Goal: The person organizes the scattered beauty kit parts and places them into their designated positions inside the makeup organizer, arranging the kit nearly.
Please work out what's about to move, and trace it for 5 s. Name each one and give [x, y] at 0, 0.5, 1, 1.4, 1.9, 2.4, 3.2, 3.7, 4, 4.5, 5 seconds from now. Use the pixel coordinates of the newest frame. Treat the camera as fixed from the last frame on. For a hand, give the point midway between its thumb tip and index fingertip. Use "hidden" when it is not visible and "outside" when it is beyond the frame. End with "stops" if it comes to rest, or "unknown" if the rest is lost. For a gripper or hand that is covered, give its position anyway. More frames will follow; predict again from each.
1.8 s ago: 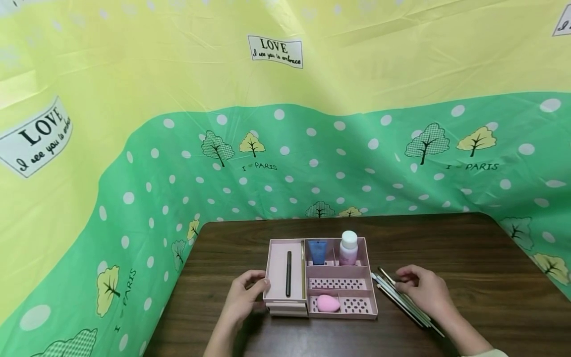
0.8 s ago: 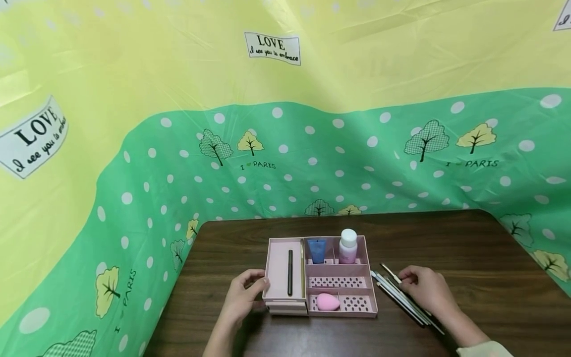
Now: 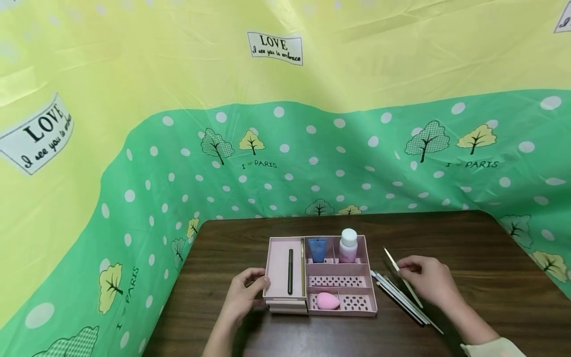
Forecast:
white makeup brush with gold ferrule: [403, 278] [394, 266] [374, 258] [355, 256] [335, 259] [315, 264] [300, 266] stops
right hand: [409, 270] [401, 257] [382, 248] [364, 248] [344, 251] [325, 257] [309, 258] [309, 259] [312, 261] [326, 259] [345, 261]

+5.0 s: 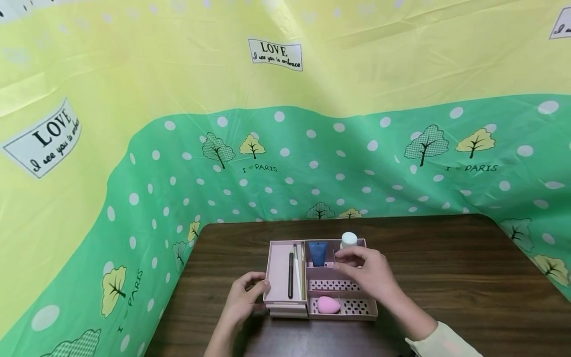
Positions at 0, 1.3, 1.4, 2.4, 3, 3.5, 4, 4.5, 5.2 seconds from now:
long cream makeup brush with brown bristles: [413, 307] [413, 307] [413, 307] [413, 307] [415, 308] [415, 301] [407, 287] [393, 273] [367, 258]
right hand: [345, 264] [395, 278] [397, 281] [407, 289] [405, 290] [405, 280] [401, 266] [391, 252] [370, 233]

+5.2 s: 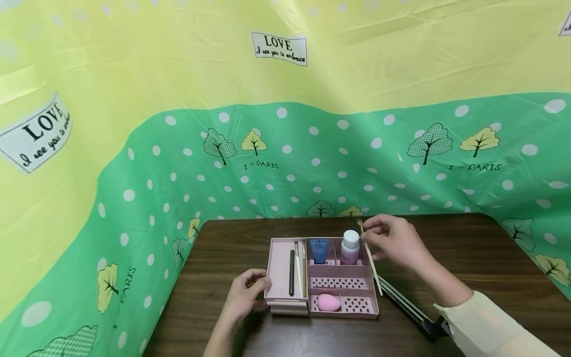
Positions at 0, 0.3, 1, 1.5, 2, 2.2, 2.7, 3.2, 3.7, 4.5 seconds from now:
long cream makeup brush with brown bristles: [370, 257] [357, 253] [321, 254] [305, 258] [291, 261] [288, 265] [285, 276] stops
right hand: [373, 232] [361, 229] [330, 230] [315, 234] [301, 238] [298, 242] [300, 245] [304, 245] [314, 247] [343, 257]

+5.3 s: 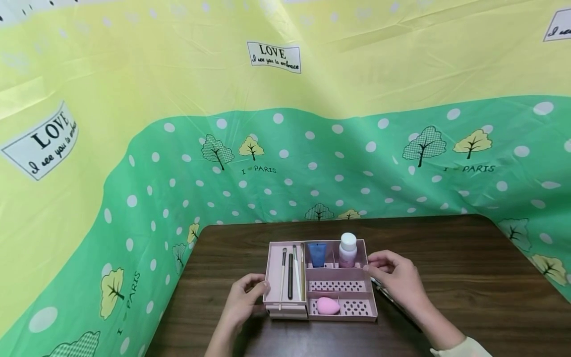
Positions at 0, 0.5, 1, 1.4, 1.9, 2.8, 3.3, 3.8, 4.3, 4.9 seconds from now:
slim pale makeup brush with small tip: [402, 301] [402, 301] [402, 301] [402, 301] [402, 297] [400, 290] [394, 281] [384, 271] [370, 266] [346, 267]
right hand: [376, 264] [394, 272] [405, 283] [407, 292] [409, 291] [407, 283] [401, 271] [392, 261] [378, 254] [353, 257]

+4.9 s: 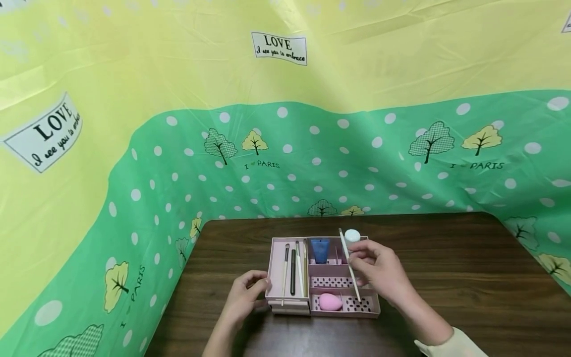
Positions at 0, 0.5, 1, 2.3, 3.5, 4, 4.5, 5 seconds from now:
slim pale makeup brush with small tip: [350, 265] [330, 269] [310, 277] [281, 266] [273, 272] stops
right hand: [357, 255] [338, 260] [316, 266] [289, 256] [292, 261] [298, 267] [311, 268] [326, 268]

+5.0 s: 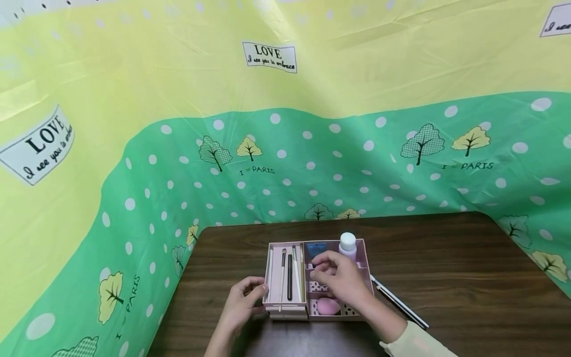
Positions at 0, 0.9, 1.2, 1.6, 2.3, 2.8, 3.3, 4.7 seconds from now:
right hand: [322, 271] [348, 268] [358, 266] [369, 266] [386, 272] [393, 277] [398, 281] [399, 290]

